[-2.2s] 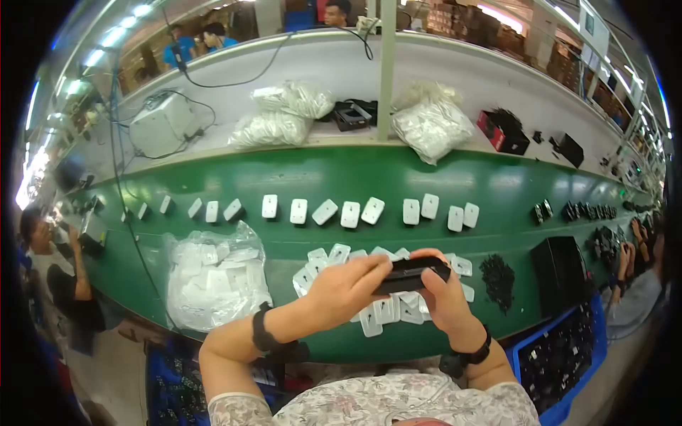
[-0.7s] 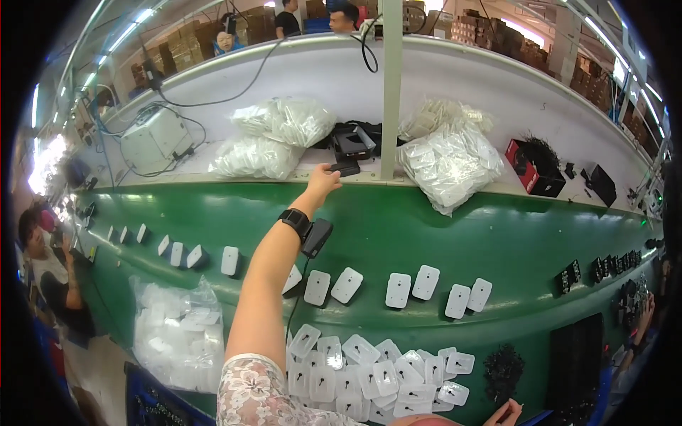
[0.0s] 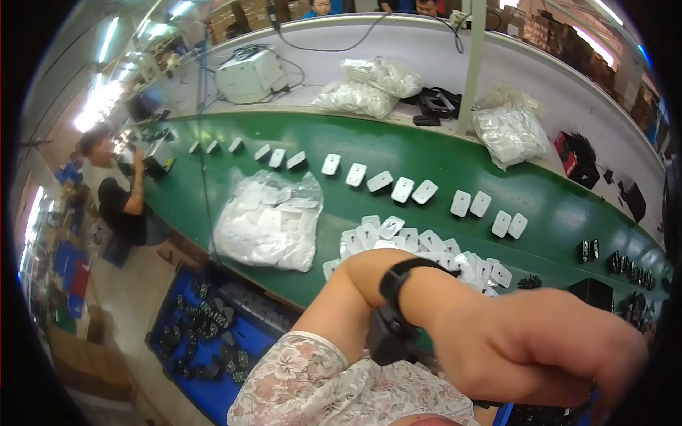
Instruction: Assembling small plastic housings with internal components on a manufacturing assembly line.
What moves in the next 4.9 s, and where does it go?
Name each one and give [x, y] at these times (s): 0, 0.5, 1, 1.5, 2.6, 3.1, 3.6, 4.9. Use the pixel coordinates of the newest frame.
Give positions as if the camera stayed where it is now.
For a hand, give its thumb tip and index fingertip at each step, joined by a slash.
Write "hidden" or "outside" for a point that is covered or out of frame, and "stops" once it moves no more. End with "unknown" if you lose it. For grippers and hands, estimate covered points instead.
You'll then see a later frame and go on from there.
translucent white plastic cover: hidden hidden hidden hidden hidden [409, 273] [417, 285] [469, 289]
small black plastic pin: hidden hidden hidden hidden hidden hidden [428, 282] [467, 290]
left hand: [527, 390]/outside outside outside [395, 306]/[408, 296] [261, 195]/[259, 189] [401, 274]/[408, 250] [411, 276]/[422, 269] [460, 292]/[464, 291]
right hand: [529, 332]/[532, 328] [533, 323]/[536, 320] [540, 325]/[542, 322] [539, 330]/[542, 327] [532, 299]/[534, 302] [513, 291]/[516, 290] [435, 286]/[437, 276] [473, 296]/[477, 294]

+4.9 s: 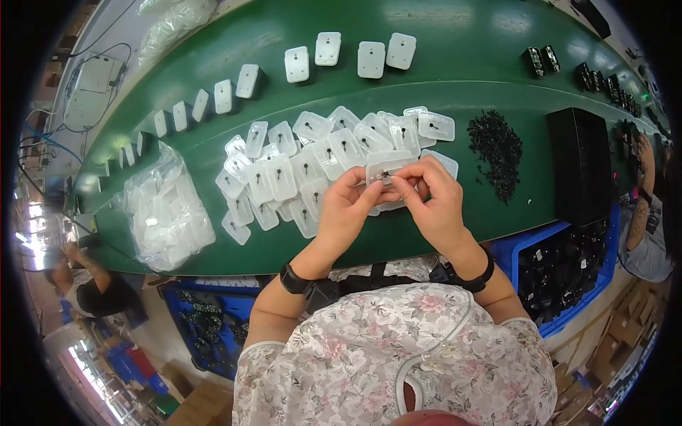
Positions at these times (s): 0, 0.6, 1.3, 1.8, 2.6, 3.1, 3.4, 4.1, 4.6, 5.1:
translucent white plastic cover: [390, 170] [377, 173] [356, 203] [383, 153] [371, 149] stops
translucent white plastic cover: hidden hidden hidden hidden hidden [315, 201] [364, 216] [366, 204] [362, 204] [350, 203]
small black plastic pin: [386, 176] [371, 184] [352, 204] [377, 154] [366, 150] stops
left hand: [377, 181]/[384, 175] [368, 190]/[367, 183] [342, 217]/[344, 207] [160, 213]/[158, 208] [131, 208]/[128, 207] [301, 220]/[302, 190] [351, 220]/[358, 200] [353, 210]/[362, 190] [349, 210]/[355, 200] [351, 214]/[349, 199]
right hand: [399, 179]/[404, 176] [377, 186]/[382, 186] [368, 203]/[371, 193] [396, 150]/[398, 134] [515, 160]/[526, 151] [514, 149]/[518, 146] [511, 141]/[514, 136] [501, 136]/[504, 135] [388, 193]/[381, 176] [360, 206]/[360, 203]

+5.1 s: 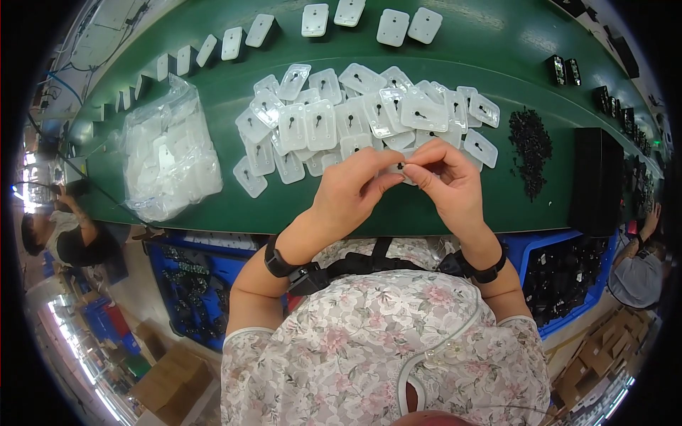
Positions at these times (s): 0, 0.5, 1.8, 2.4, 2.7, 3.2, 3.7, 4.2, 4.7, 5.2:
translucent white plastic cover: [399, 165] [397, 160] [403, 176] [390, 152] [395, 151] [390, 152] [395, 169] [390, 172] [382, 127] [373, 123]
small black plastic pin: [401, 166] [396, 171] [413, 121] [388, 161] [389, 158] [384, 163] [389, 175] [388, 174] [375, 127] [372, 125]
left hand: [395, 178]/[398, 160] [379, 171]/[392, 158] [412, 208]/[408, 167] [372, 163]/[383, 155] [379, 169]/[388, 155] [382, 170]/[380, 165] [383, 182]/[382, 178] [381, 176]/[383, 173] [290, 153]/[283, 134] [158, 161]/[156, 147]
right hand: [410, 170]/[411, 166] [403, 176]/[406, 174] [409, 137]/[419, 129] [406, 163]/[411, 159] [403, 164]/[408, 160] [392, 167]/[397, 167] [398, 182]/[406, 165] [398, 173]/[402, 161] [398, 125]/[399, 111] [415, 115]/[421, 104]

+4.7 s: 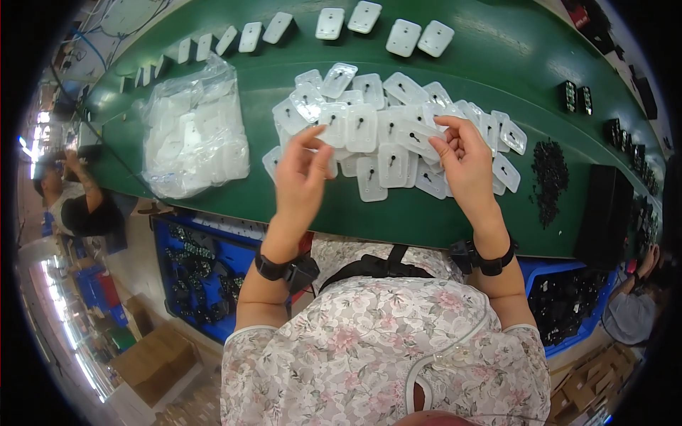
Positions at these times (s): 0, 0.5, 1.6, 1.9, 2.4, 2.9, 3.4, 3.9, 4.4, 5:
translucent white plastic cover: hidden hidden [233, 117] [376, 133] [491, 183] [517, 182] [497, 185] [442, 162] [381, 158] [413, 140]
small black plastic pin: hidden hidden hidden hidden hidden [522, 187] [500, 183] [435, 169] [376, 165] [408, 139]
left hand: [329, 148]/[323, 128] [184, 135]/[184, 121] [216, 113]/[208, 98] [361, 130]/[358, 121] [476, 174]/[491, 169] [510, 190]/[518, 183] [487, 191]/[492, 166] [431, 175]/[431, 170] [367, 168]/[367, 166] [387, 134]/[391, 121]
right hand: [434, 138]/[436, 125] [452, 131]/[459, 122] [547, 172]/[552, 173] [545, 167]/[550, 171] [553, 171]/[554, 168] [526, 192]/[534, 177] [507, 188]/[514, 188] [445, 173]/[453, 172] [385, 167]/[404, 148] [416, 149]/[434, 146]

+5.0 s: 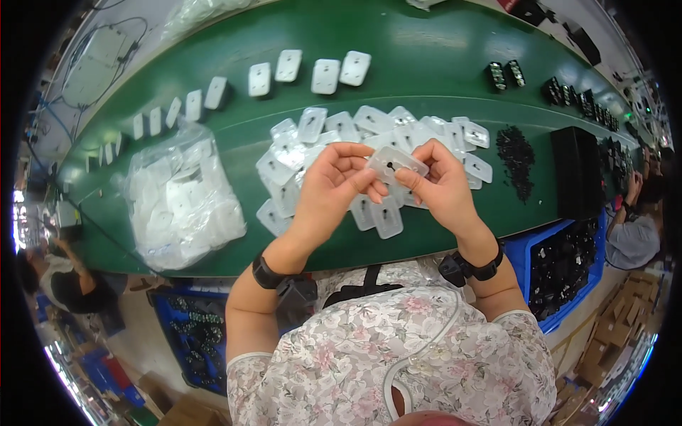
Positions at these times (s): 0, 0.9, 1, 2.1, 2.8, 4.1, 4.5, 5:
translucent white plastic cover: [395, 166] [441, 101] [442, 101] [448, 112] hidden [412, 63] [400, 63] [399, 59]
black housing with circuit board: [496, 76] [486, 80] [488, 81] [494, 104] [447, 106] [410, 71] [396, 72] [399, 68]
small black plastic pin: [391, 166] [442, 99] [443, 99] [449, 111] hidden [413, 58] [400, 59] [398, 56]
left hand: [372, 167]/[372, 154] [428, 91]/[425, 85] [430, 91]/[427, 87] [429, 119]/[433, 100] [410, 107]/[436, 95] [409, 65]/[397, 71] [395, 62]/[379, 66] [191, 165]/[191, 158]
right hand: [400, 173]/[414, 167] [473, 67]/[487, 56] [474, 65]/[488, 56] [498, 111]/[497, 92] [456, 113]/[450, 94] [514, 159]/[521, 145] [519, 150]/[525, 150] [530, 151]/[532, 152]

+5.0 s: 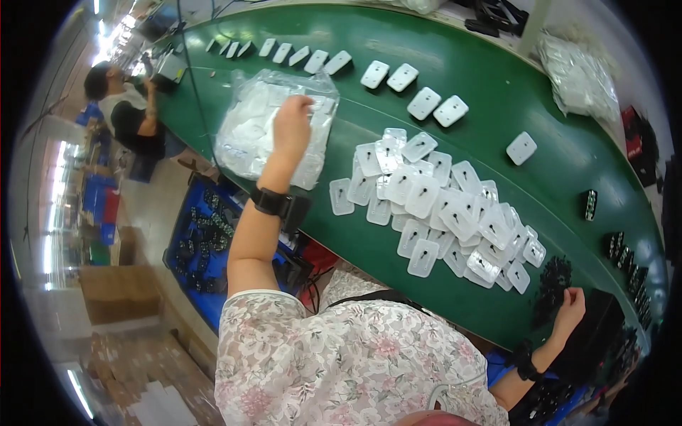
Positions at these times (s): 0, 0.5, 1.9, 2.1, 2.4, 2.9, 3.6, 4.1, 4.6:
translucent white plastic cover: hidden hidden [473, 215] hidden hidden hidden [364, 175] [424, 217] [471, 241]
small black plastic pin: hidden hidden [495, 222] [487, 212] [482, 212] [516, 67] [478, 143] [432, 214] [478, 237]
left hand: [308, 107]/[311, 103] [287, 95]/[275, 94] [452, 213]/[466, 199] [214, 380]/[216, 380] [221, 381]/[200, 388] [191, 320]/[201, 317] [347, 171]/[353, 165] [427, 216]/[435, 210] [462, 240]/[478, 215]
right hand: [568, 290]/[570, 291] [571, 293]/[572, 298] [499, 223]/[506, 224] [498, 219]/[504, 219] [486, 217]/[490, 217] [522, 67]/[524, 70] [454, 97]/[459, 99] [440, 219]/[443, 219] [480, 248]/[484, 246]

